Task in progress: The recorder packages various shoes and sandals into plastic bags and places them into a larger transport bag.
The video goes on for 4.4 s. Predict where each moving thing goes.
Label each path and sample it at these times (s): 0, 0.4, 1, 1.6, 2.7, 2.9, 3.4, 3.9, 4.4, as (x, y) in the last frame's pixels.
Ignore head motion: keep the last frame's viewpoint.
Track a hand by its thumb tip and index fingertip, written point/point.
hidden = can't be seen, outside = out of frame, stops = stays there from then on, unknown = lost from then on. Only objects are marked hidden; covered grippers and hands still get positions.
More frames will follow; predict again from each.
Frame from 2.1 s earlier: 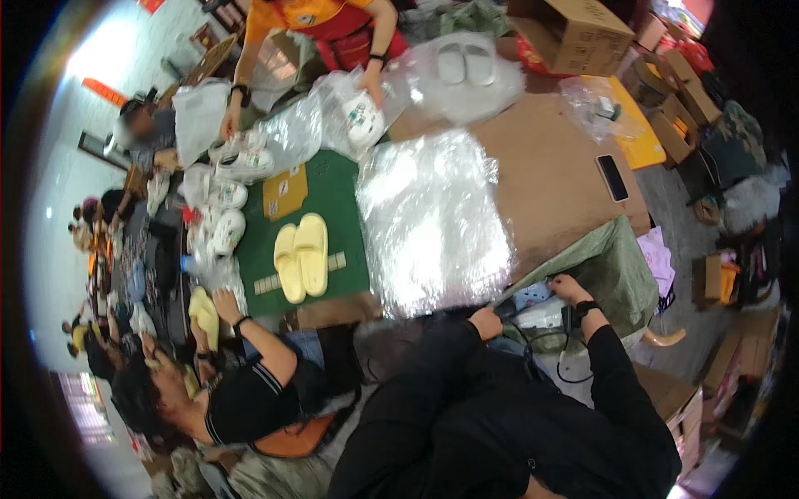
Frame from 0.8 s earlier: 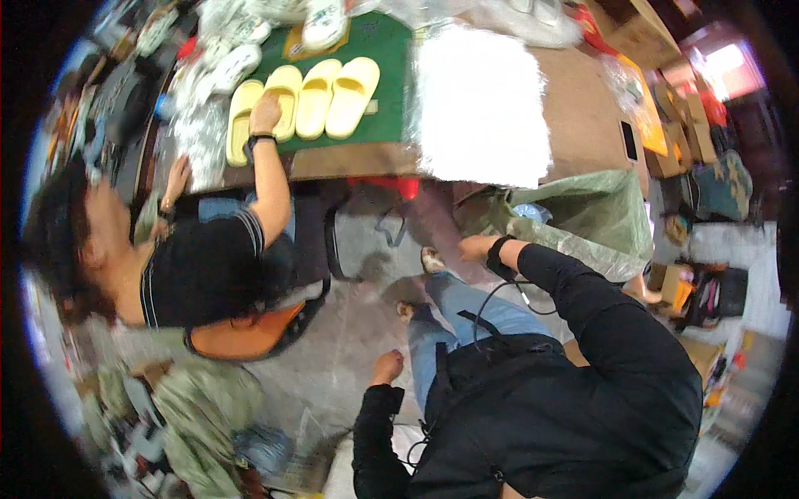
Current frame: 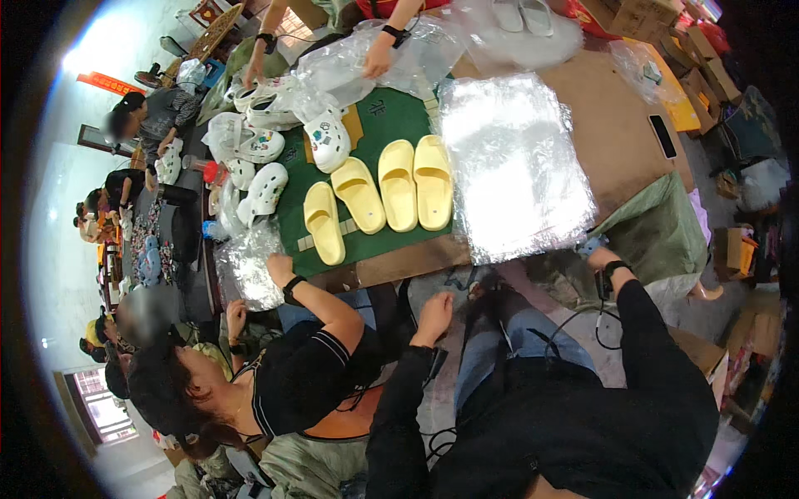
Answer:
frosted plastic bag: (312, 102) (312, 102) (312, 102) (292, 120) (385, 118) (392, 100) (437, 95) (464, 56) (466, 107)
white clog with rainbow charms: (327, 140) (327, 140) (327, 140) (308, 156) (283, 181) stops
left hand: (450, 299)/(451, 295) (385, 237)/(384, 233) (294, 225)/(286, 224) (338, 184)/(329, 164) (325, 140)/(331, 137) (316, 132)/(319, 129) (346, 107)/(359, 106) (370, 85)/(366, 84) (453, 143)/(456, 142)
right hand: (591, 262)/(594, 259) (521, 173)/(520, 178) (334, 169)/(338, 159) (313, 129)/(311, 123) (419, 78)/(419, 79) (442, 55)/(438, 55) (499, 28)/(487, 32) (539, 6)/(528, 6) (509, 163)/(507, 173)

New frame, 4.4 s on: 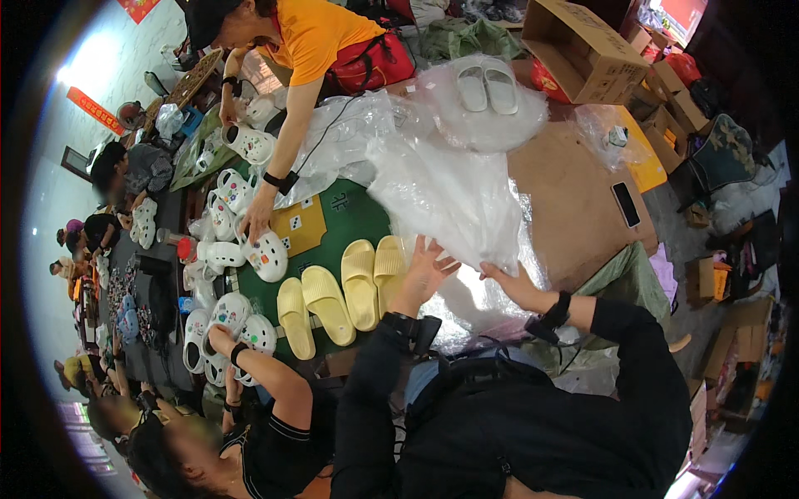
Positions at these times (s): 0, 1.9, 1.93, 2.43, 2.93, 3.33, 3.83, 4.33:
frosted plastic bag: (447, 200) (468, 243) (471, 242) (457, 224) stops
white clog with rainbow charms: (265, 253) (265, 253) (265, 253) (265, 253) (265, 253) (265, 248) (269, 246) (296, 239)
left hand: (432, 238)/(436, 230) (432, 278)/(419, 271) (430, 277)/(418, 269) (369, 270)/(367, 267) (345, 281)/(339, 277) (366, 308)/(362, 301) (264, 281)/(263, 282) (249, 251)/(239, 268)
right hand: (487, 262)/(485, 269) (533, 260)/(533, 248) (533, 259)/(534, 247) (468, 266)/(456, 244) (338, 238)/(340, 235) (261, 268)/(251, 248) (269, 255)/(269, 246) (305, 248)/(309, 237)

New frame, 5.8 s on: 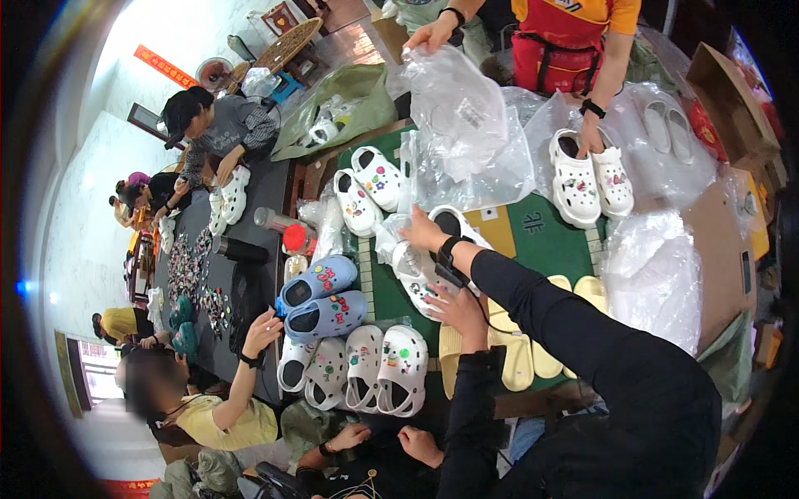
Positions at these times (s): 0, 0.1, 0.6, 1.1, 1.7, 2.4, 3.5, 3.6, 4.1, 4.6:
white clog with paw charm: (422, 279) (408, 292) (413, 285) stops
clear printed slipper bag: (395, 233) (379, 252) (369, 134) (585, 236) (660, 295) (561, 281) (599, 315) (602, 322) (507, 234) (447, 166)
left hand: (462, 300)/(447, 296) (456, 298)/(442, 293) (481, 275)/(434, 255) (516, 264)/(493, 258) (573, 304)/(569, 293) (479, 338)/(481, 328) (496, 316)/(505, 302) (520, 305)/(521, 298) (461, 269)/(462, 258) (466, 264)/(454, 256)
right hand: (389, 242)/(403, 218) (387, 246)/(398, 231) (433, 145)/(434, 144) (638, 269)/(621, 269) (703, 255)/(690, 245) (650, 239)/(618, 242) (614, 275)/(595, 256) (610, 275)/(588, 263) (587, 211)/(552, 209) (489, 164)/(477, 125)

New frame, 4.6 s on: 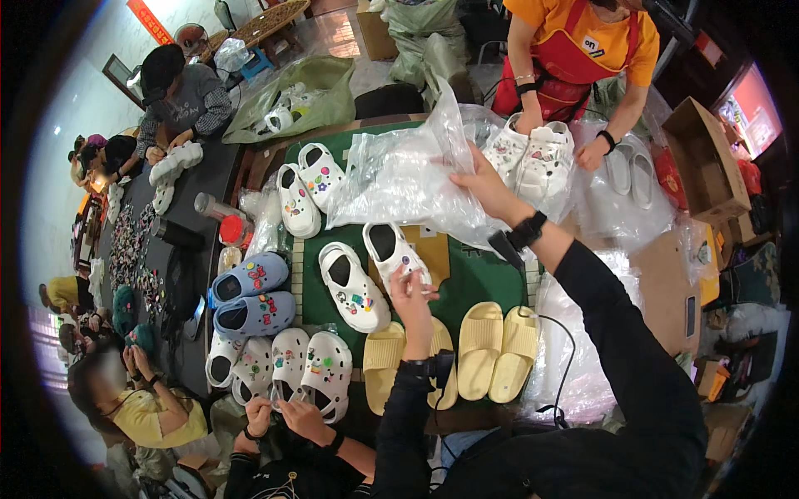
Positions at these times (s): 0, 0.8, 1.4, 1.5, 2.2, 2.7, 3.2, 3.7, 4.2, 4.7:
clear printed slipper bag: (412, 175) (406, 176) (416, 176) (410, 174) (415, 168) (433, 117) (467, 158) (465, 174) stops
left hand: (412, 276)/(402, 266) (480, 345)/(479, 341) (428, 370)/(397, 361) (420, 374)/(384, 364) (419, 371)/(382, 359) (417, 371)/(382, 358) (445, 387)/(414, 370) (459, 402)/(441, 389) (446, 387)/(429, 376) (512, 420)/(518, 408)
right hand: (456, 180)/(453, 138) (458, 176)/(466, 160) (454, 204)/(458, 195) (446, 207)/(453, 201) (453, 186)/(459, 185) (451, 147)/(454, 140) (460, 204)/(448, 203) (496, 211)/(487, 212) (588, 305)/(568, 312) (468, 364)/(467, 343)

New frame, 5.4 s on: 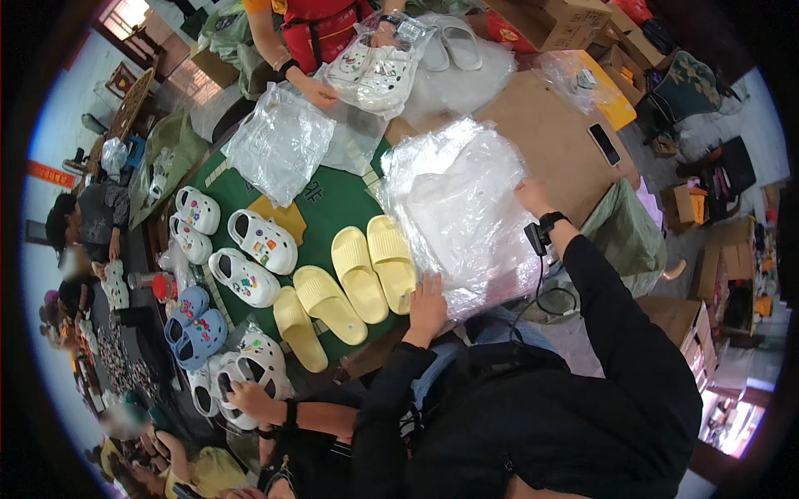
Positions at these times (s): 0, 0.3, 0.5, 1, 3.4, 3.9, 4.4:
frosted plastic bag: (464, 212) (463, 216) (499, 198) (500, 224) (473, 208) stops
white clog with rainbow charms: (263, 241) (263, 241) (263, 241) (263, 241) (531, 131) (546, 252) (525, 255)
white clog with paw charm: (243, 277) (243, 277) (243, 277) (243, 277) (508, 172) (549, 300) (523, 305)
left hand: (442, 297)/(436, 274) (427, 279)/(416, 269) (433, 269)/(425, 262) (494, 256)/(492, 248) (493, 286)/(491, 266) (474, 264)/(467, 235) (458, 261)/(455, 243)
right hand: (511, 195)/(521, 187) (517, 189)/(520, 187) (546, 175)/(539, 174) (533, 194)/(528, 190) (535, 179)/(521, 164) (569, 287)/(555, 278) (540, 292)/(530, 287)

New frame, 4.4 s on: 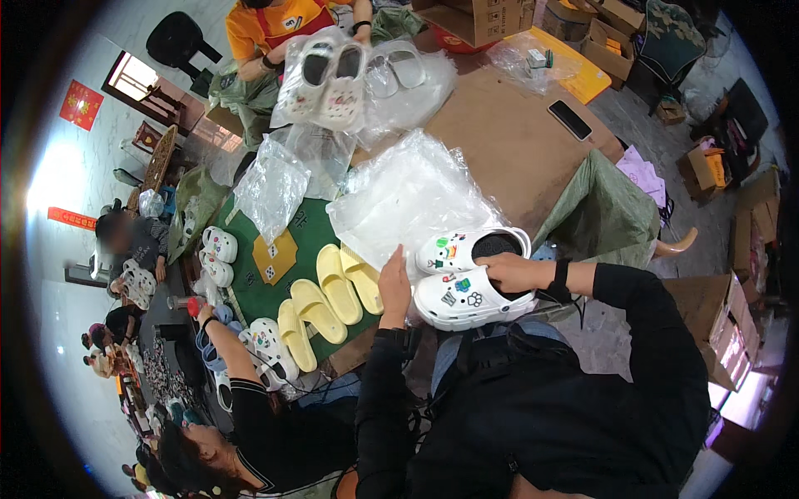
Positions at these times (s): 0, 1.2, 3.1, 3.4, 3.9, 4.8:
frosted plastic bag: (406, 206) (385, 196) (402, 198) (401, 194) (403, 196) (383, 185)
white clog with rainbow charms: (464, 249) (473, 232) (459, 229) (462, 226) (459, 227) (426, 201)
white clog with paw charm: (468, 299) (434, 258) (422, 253) (425, 249) (422, 249) (366, 226)
left hand: (403, 263)/(399, 248) (420, 266)/(407, 249) (418, 261)/(430, 260) (417, 258)/(430, 258) (412, 258)/(425, 255) (364, 239)/(382, 237)
right hand: (490, 286)/(478, 282) (470, 258)/(464, 249) (492, 214)/(477, 194) (491, 206)/(480, 192) (476, 198)/(473, 193) (445, 156)/(451, 154)

